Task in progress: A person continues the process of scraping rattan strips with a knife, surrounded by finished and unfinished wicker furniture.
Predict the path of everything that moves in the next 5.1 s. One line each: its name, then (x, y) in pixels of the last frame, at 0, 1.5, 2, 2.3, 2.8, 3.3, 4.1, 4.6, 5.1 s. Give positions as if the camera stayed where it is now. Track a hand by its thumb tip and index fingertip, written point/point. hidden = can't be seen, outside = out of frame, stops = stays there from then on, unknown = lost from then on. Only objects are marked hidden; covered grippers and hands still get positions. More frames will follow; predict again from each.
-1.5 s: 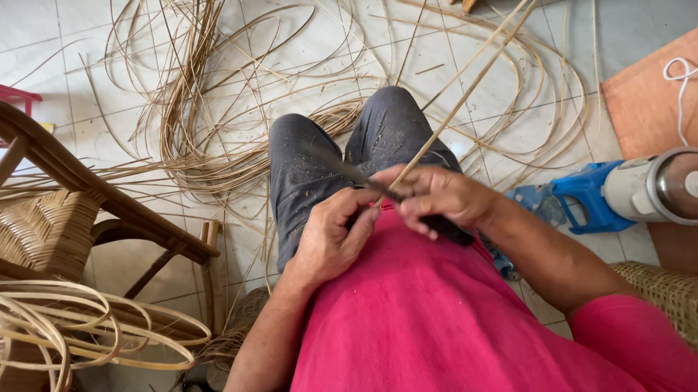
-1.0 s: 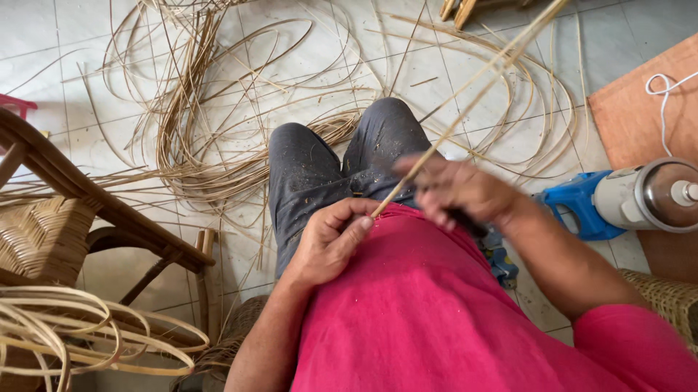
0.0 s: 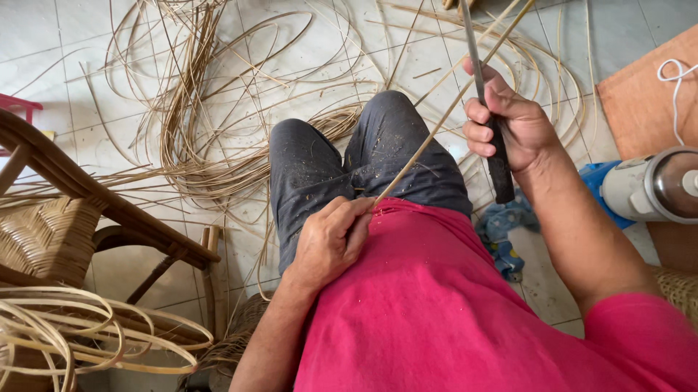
black-handled knife: (482, 96) (447, 186) (495, 128) (532, 118) (640, 89) (681, 106) (406, 179) (443, 209) (418, 188)
long rattan strip: (456, 102) (451, 112) (463, 127) (470, 116) (511, 114) (524, 102) (496, 98) (505, 111) (504, 106)
left hand: (368, 215)/(373, 202) (397, 190)/(406, 176) (395, 206)/(401, 197) (389, 209)/(397, 203) (365, 168)/(371, 165) (375, 90)/(382, 95) (403, 177)/(402, 179) (407, 189)/(407, 184) (406, 189)/(404, 185)
right hand: (488, 94)/(468, 65) (413, 174)/(404, 150) (466, 147)/(463, 158) (496, 125)/(487, 119) (621, 73)/(603, 73) (646, 90)/(638, 90) (413, 195)/(392, 160) (429, 194)/(401, 162) (429, 200)/(405, 169)

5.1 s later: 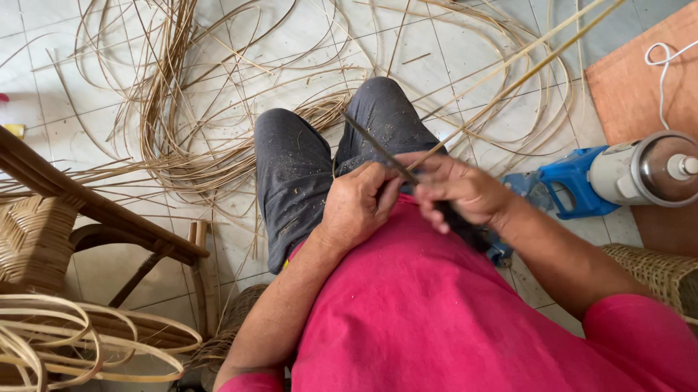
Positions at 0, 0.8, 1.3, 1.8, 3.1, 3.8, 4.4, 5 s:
black-handled knife: (412, 180) (484, 167) (495, 108) (498, 108) (505, 126) (475, 192) (439, 196) (490, 103)
long rattan strip: (502, 94) (498, 93) (499, 86) (491, 89) (477, 92) (482, 111) (497, 103) (474, 104)
left hand: (400, 180)/(398, 177) (400, 184)/(398, 179) (400, 185)/(397, 181) (398, 186)/(396, 181) (386, 182)/(392, 188) (397, 187)/(399, 188) stops
right hand: (423, 192)/(399, 160) (467, 143)/(442, 112) (496, 102)/(477, 70) (499, 100)/(481, 64) (502, 98)/(479, 66) (460, 162)/(433, 131) (431, 189)/(405, 156) (496, 95)/(474, 65)

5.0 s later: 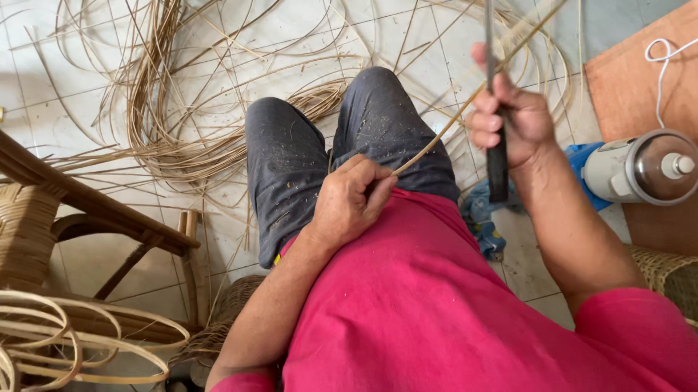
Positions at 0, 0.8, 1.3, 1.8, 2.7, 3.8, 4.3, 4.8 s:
black-handled knife: (492, 93) (497, 107) (511, 113) (538, 87) (551, 90) (574, 86) (526, 101) (461, 148)
long rattan strip: (476, 94) (468, 83) (493, 111) (479, 121) (471, 125) (492, 111) (494, 110) (496, 97)
left hand: (393, 178)/(388, 180) (376, 179)/(370, 189) (385, 178)/(381, 157) (374, 166)/(367, 168) (337, 134)/(325, 114) (365, 176)/(366, 178) (389, 172)/(392, 168) (395, 164)/(401, 162)
right hand: (499, 84)/(477, 51) (498, 80)/(477, 49) (492, 103)/(501, 99) (509, 100)/(517, 93) (518, 105)/(526, 97) (596, 99)/(534, 54) (539, 100)/(493, 78) (470, 143)/(455, 172)

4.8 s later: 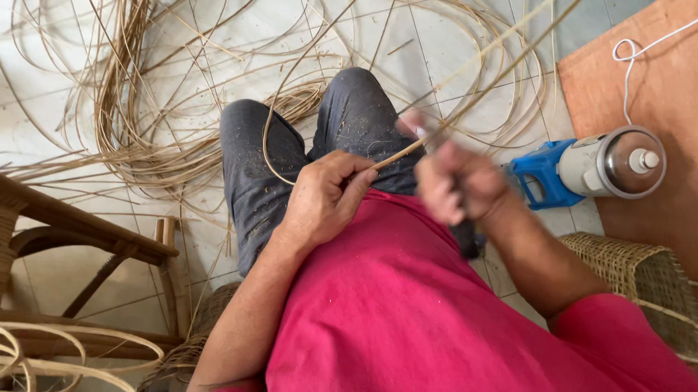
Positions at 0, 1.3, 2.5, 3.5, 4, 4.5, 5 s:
black-handled knife: (438, 152) (466, 121) (390, 155) (377, 180) (371, 167) (371, 166) (461, 110)
long rattan strip: (471, 102) (475, 89) (468, 61) (454, 96) (456, 93) (463, 97) (441, 84)
left hand: (373, 171)/(379, 168) (362, 171)/(373, 170) (379, 147)/(390, 152) (394, 201)/(404, 201) (389, 178)/(392, 194) (387, 177)/(388, 186) (361, 170)/(374, 162)
right hand: (447, 148)/(433, 177) (468, 116)/(438, 79) (399, 179)/(376, 127) (393, 203)/(372, 155) (388, 194)/(375, 139) (389, 194)/(375, 138) (460, 125)/(440, 90)

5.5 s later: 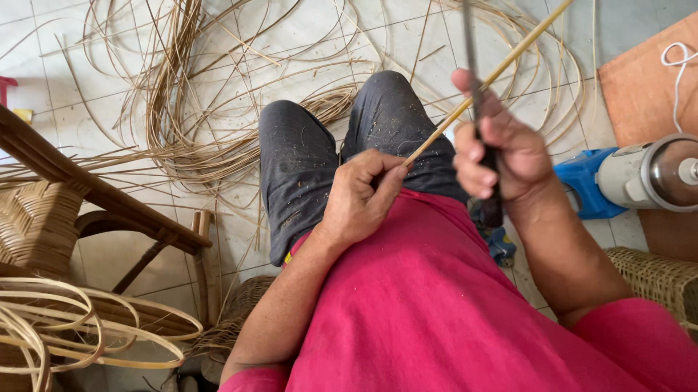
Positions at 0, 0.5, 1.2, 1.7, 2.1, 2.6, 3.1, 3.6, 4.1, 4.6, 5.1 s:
black-handled knife: (479, 111) (443, 189) (468, 139) (437, 193) (450, 187) (466, 111) (509, 102) (431, 146) (460, 132) (464, 119) (424, 170)
long rattan strip: (485, 84) (487, 93) (495, 100) (508, 110) (500, 103) (473, 88) (491, 98) (488, 104) (509, 95) (483, 85) (512, 106)
right hand: (484, 130)/(455, 75) (440, 185)/(409, 139) (473, 142)/(442, 100) (438, 183)/(406, 143) (442, 165)/(411, 125) (475, 119)/(447, 72) (522, 112)/(491, 54) (451, 159)/(439, 166) (474, 149)/(441, 111) (474, 135)/(440, 84) (433, 188)/(401, 145)

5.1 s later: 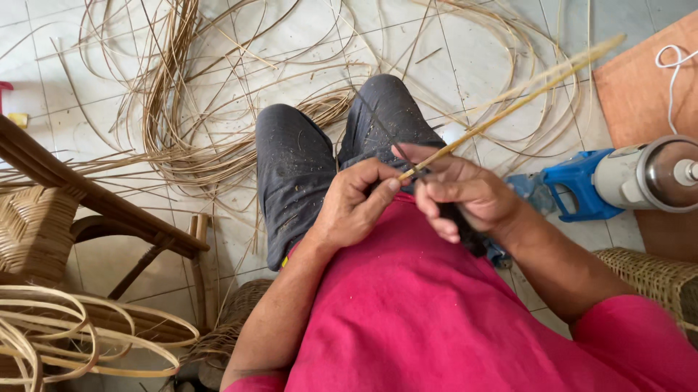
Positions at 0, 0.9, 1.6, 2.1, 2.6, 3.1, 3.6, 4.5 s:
black-handled knife: (420, 174) (512, 116) (498, 117) (491, 132) (493, 129) (500, 101) (458, 105) (379, 185)
long rattan strip: (507, 111) (480, 121) (452, 121) (455, 133) (442, 143) (444, 143) (440, 95) (395, 138)
left hand: (395, 181)/(405, 181) (411, 168)/(422, 156) (396, 172)/(404, 162) (393, 176)/(401, 169) (387, 174)/(397, 167) (389, 194)/(392, 188) (319, 140)/(295, 172) (364, 183)/(372, 181)
right hand: (430, 192)/(397, 149) (517, 141)/(495, 73) (498, 120)/(469, 83) (458, 137)/(453, 118) (452, 161)/(449, 173) (452, 125)/(450, 98) (426, 93)/(432, 77) (383, 192)/(357, 154)

